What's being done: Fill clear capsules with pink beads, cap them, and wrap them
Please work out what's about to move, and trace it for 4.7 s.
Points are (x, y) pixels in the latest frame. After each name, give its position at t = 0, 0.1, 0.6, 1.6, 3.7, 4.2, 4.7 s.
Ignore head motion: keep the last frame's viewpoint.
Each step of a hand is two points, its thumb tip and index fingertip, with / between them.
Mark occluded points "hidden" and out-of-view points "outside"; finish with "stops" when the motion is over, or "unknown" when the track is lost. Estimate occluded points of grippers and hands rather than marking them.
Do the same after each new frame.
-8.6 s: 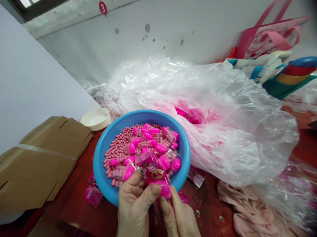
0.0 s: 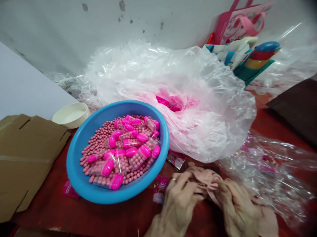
bead-filled capsule with pink cap: (140, 157) (140, 157) (140, 157) (140, 157) (140, 157) (140, 157) (124, 160)
pink printed wrapper sleeve: (160, 189) (160, 189) (162, 188) (173, 191) (172, 193) (101, 166) (94, 157)
pale pink cloth: (228, 196) (229, 196) (205, 180) stops
left hand: (197, 188)/(197, 184) (172, 191)/(172, 181) (156, 190)/(150, 179) (171, 190)/(172, 186) (171, 192)/(168, 198) (97, 162)/(97, 165) (90, 152)/(92, 151)
right hand: (221, 187)/(216, 184) (211, 188)/(212, 182) (169, 183)/(166, 182) (178, 185)/(178, 193) unknown

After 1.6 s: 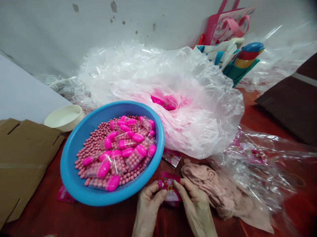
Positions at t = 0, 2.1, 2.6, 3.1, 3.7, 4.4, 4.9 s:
bead-filled capsule with pink cap: (136, 157) (136, 157) (136, 157) (120, 161) (125, 169) (133, 171) (136, 171)
pink printed wrapper sleeve: (169, 188) (165, 189) (95, 168) (88, 159) (97, 154) (117, 149) (122, 153)
left hand: (167, 188)/(169, 184) (165, 189)/(163, 194) (91, 164)/(91, 167) (84, 155)/(86, 154) (99, 150)/(104, 151) (121, 154)/(115, 152) (127, 159)/(123, 153)

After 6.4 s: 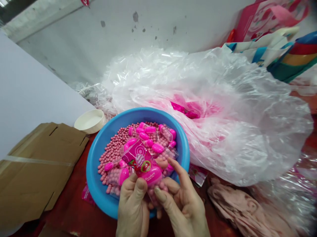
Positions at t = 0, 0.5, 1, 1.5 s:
pink printed wrapper sleeve: (141, 161) (146, 163) (148, 165) (148, 159)
left hand: (144, 177)/(149, 176) (145, 182)/(156, 181) (154, 179)/(155, 178) (153, 174)/(148, 169)
right hand: (159, 184)/(166, 158) (162, 189)/(176, 161) (160, 189)/(164, 163) (161, 185)/(161, 169)

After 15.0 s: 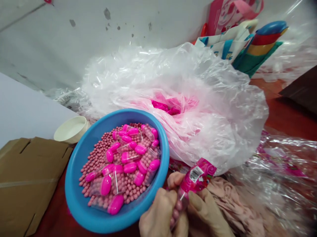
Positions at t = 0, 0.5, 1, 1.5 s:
bead-filled capsule with pink cap: (183, 197) (186, 198) (189, 198) (189, 204)
pink printed wrapper sleeve: (197, 176) (195, 171) (192, 165) (185, 170)

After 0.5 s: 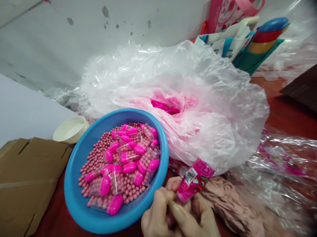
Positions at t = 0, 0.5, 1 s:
bead-filled capsule with pink cap: (185, 198) (189, 199) (188, 204)
pink printed wrapper sleeve: (194, 171) (192, 166) (184, 170)

